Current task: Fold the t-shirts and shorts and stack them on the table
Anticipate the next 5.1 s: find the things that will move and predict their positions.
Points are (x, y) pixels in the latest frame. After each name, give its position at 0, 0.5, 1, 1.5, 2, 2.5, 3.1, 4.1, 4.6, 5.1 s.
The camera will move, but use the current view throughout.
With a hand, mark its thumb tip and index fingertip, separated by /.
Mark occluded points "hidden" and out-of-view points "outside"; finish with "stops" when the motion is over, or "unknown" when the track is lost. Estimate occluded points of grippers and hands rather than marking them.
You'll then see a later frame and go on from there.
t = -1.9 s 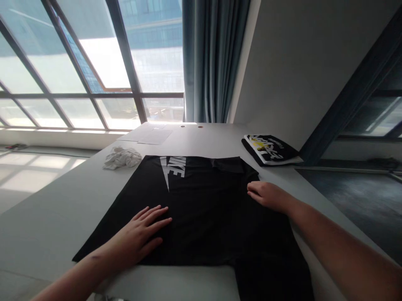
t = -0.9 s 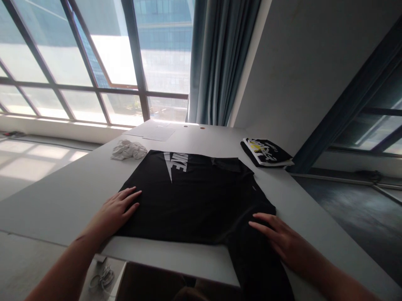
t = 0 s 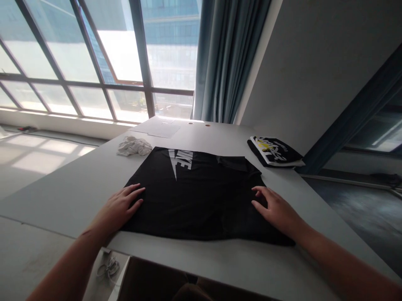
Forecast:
black Nike t-shirt: (201, 197) (200, 197) (199, 198) (197, 199) (197, 198) (198, 199) (197, 199) (204, 212) stops
left hand: (141, 199)/(144, 189) (140, 200)/(145, 188) (139, 201)/(144, 188) (112, 232)/(127, 214) (105, 217)/(119, 214) unknown
right hand: (253, 199)/(251, 191) (238, 233)/(228, 211) (241, 235)/(231, 212) (275, 238)/(258, 224) (286, 239)/(263, 223) (280, 241)/(268, 230) (275, 244)/(267, 232) (239, 163)/(243, 159) (241, 162)/(241, 158) (242, 157)/(243, 155)

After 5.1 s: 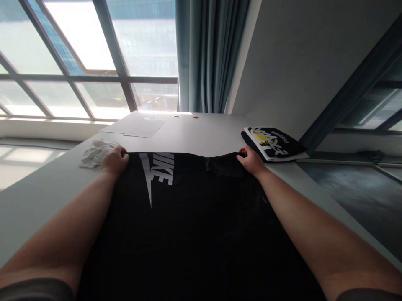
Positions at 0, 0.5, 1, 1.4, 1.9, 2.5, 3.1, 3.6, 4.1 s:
black Nike t-shirt: (196, 224) (197, 223) (195, 224) (188, 236) (186, 244) (179, 214) (174, 211) (175, 210) (181, 213)
left hand: (127, 156)/(126, 152) (127, 155)/(125, 152) (125, 155)/(125, 152) (98, 170)/(99, 166) (104, 196)/(109, 194) (141, 195)/(145, 181) (118, 228)/(130, 206) outside/(107, 286) (91, 300)/(108, 275)
right hand: (237, 156)/(238, 153) (238, 154)/(238, 153) (237, 159)/(236, 152) (251, 169)/(247, 160) (254, 190)/(244, 187) (228, 166)/(220, 161) (222, 159)/(218, 153) (268, 190)/(255, 183) (271, 193)/(268, 191)

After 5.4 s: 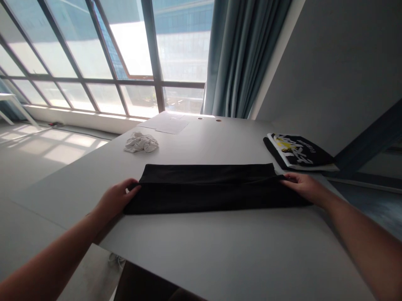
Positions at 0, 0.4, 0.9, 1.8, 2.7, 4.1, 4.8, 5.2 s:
black Nike t-shirt: (210, 189) (209, 187) (204, 183) (218, 181) (222, 177) (227, 179) (223, 193) (222, 201)
left hand: (141, 187)/(138, 188) (150, 189)/(153, 181) (159, 199)/(163, 184) (228, 261)/(234, 233) (189, 185)/(201, 178) (199, 205)/(196, 207) (198, 203)/(200, 193) (196, 233)/(217, 208)
right hand: (279, 183)/(277, 183) (268, 183)/(263, 174) (246, 183)/(234, 175) (246, 157)/(248, 154) (242, 195)/(233, 191) (251, 215)/(253, 221) (248, 206)/(248, 203) (254, 228)/(243, 211)

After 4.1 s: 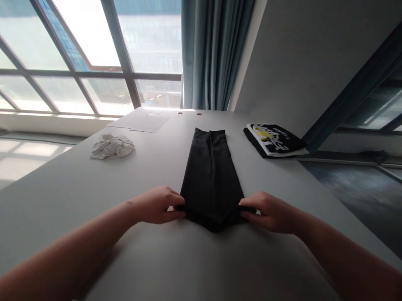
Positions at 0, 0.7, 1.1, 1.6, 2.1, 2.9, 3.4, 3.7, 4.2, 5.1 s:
black Nike t-shirt: (212, 180) (210, 194) (209, 204) (207, 207) (208, 210) (211, 210) stops
left hand: (183, 216)/(181, 218) (183, 211)/(185, 198) (183, 250)/(204, 214) (186, 224)/(189, 213) (179, 224)/(187, 221) (202, 227)/(200, 225) (203, 236)/(204, 231) (205, 232)/(210, 223) (206, 233)/(204, 227) (207, 249)/(215, 215)
right hand: (240, 216)/(243, 222) (237, 204)/(236, 200) (244, 229)/(232, 211) (232, 219)/(220, 202) (233, 226)/(223, 224) (234, 226)/(232, 226) (247, 232)/(241, 231) (235, 235)/(222, 222) (231, 235)/(225, 231) (226, 249)/(233, 241)

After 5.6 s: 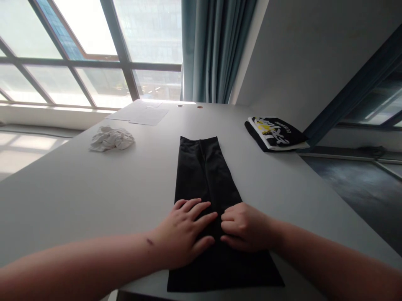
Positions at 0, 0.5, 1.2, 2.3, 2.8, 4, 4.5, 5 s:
black Nike t-shirt: (214, 213) (210, 216) (210, 208) (211, 217) (212, 218) (219, 207) (213, 226) (210, 225)
left hand: (212, 239)/(216, 214) (189, 151)/(186, 144) (186, 134)/(182, 129) (206, 172)/(203, 159) (182, 180)/(178, 165) (167, 225)/(169, 225) (177, 195)/(175, 201) (171, 196)/(173, 196)
right hand: (221, 238)/(232, 238) (218, 159)/(216, 155) (218, 138)/(220, 125) (215, 173)/(209, 160) (227, 211)/(215, 199) (257, 237)/(246, 232) (238, 192)/(233, 185) (244, 202)/(246, 195)

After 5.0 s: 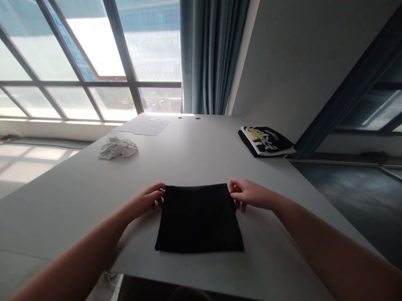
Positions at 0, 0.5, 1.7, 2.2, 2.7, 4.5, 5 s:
black Nike t-shirt: (199, 218) (191, 219) (184, 218) (180, 218) (175, 210) (216, 133) hidden
left hand: (167, 194)/(169, 195) (168, 191)/(166, 192) (209, 203)/(209, 198) (204, 201)/(209, 187) (174, 188)/(178, 180) (170, 181)/(170, 185) (170, 182)/(171, 186)
right hand: (229, 199)/(231, 194) (223, 210)/(223, 204) (214, 215)/(216, 213) (212, 223)/(213, 223) (210, 211)/(213, 214) (221, 121)/(216, 116) unknown

